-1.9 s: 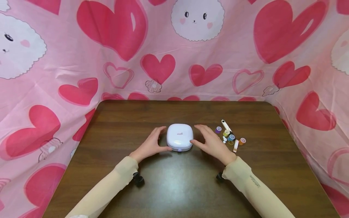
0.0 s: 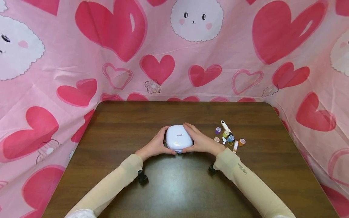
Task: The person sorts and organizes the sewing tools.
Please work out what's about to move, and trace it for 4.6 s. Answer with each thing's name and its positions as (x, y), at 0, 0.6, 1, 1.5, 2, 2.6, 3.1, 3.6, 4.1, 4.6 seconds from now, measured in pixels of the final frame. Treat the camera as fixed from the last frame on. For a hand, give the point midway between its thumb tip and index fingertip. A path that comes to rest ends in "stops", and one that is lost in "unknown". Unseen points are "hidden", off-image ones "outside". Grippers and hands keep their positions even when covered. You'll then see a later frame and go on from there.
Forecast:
white hinged sewing box lid: (179, 137) (179, 138) (179, 138) (179, 136) (180, 135) (180, 132) (179, 126) (179, 122) (180, 120) (180, 118)
right hand: (182, 138) (182, 138) (181, 139) (182, 138) (183, 137) (184, 135) (188, 127) (191, 119) (192, 115) (192, 114)

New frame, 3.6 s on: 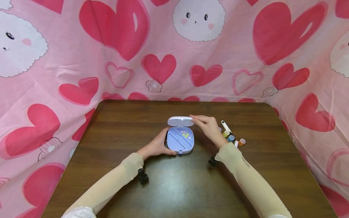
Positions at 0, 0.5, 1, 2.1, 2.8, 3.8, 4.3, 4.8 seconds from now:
right hand: (191, 119) (193, 115) (193, 113) (194, 113) (194, 122) (192, 131) (191, 131) (188, 141)

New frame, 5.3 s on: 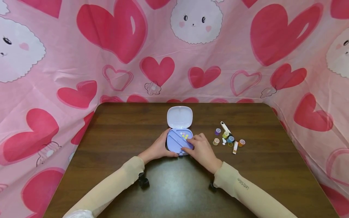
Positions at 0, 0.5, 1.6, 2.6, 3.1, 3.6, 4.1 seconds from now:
lavender inner tray: (180, 142) (180, 141) (180, 140) (190, 136) (201, 129) (209, 121) (211, 117)
right hand: (184, 147) (184, 147) (185, 145) (195, 142) (206, 134) (215, 126) (217, 121)

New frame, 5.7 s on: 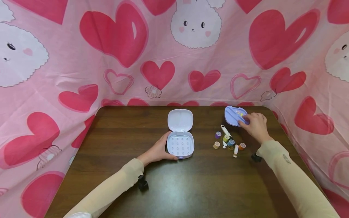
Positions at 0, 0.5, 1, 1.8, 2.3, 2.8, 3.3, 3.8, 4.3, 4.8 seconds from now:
lavender inner tray: (237, 116) (243, 121) stops
right hand: (243, 121) (250, 125) (251, 127) (253, 125) (251, 127) (249, 134) (248, 142) (246, 146) stops

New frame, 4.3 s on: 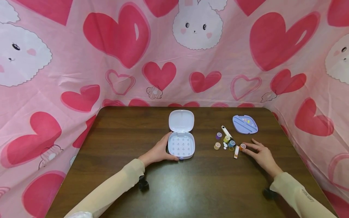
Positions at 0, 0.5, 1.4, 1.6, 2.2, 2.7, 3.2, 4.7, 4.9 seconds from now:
orange thread spool: (243, 148) (242, 147) (243, 143) (242, 142) (236, 141) (228, 139) (218, 137) (197, 137) (196, 136)
right hand: (245, 148) (245, 147) (247, 144) (245, 143) (238, 141) (230, 139) (221, 138) (199, 138) (196, 137)

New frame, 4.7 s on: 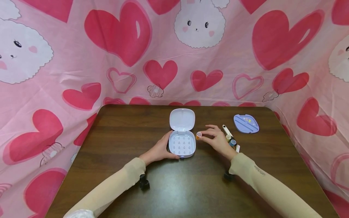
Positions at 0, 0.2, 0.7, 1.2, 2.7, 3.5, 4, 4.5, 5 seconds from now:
orange thread spool: (198, 136) (197, 135) (191, 134) (187, 135) (181, 137) (176, 137) stops
right hand: (200, 137) (197, 136) (192, 136) (188, 137) (181, 137) (175, 138) stops

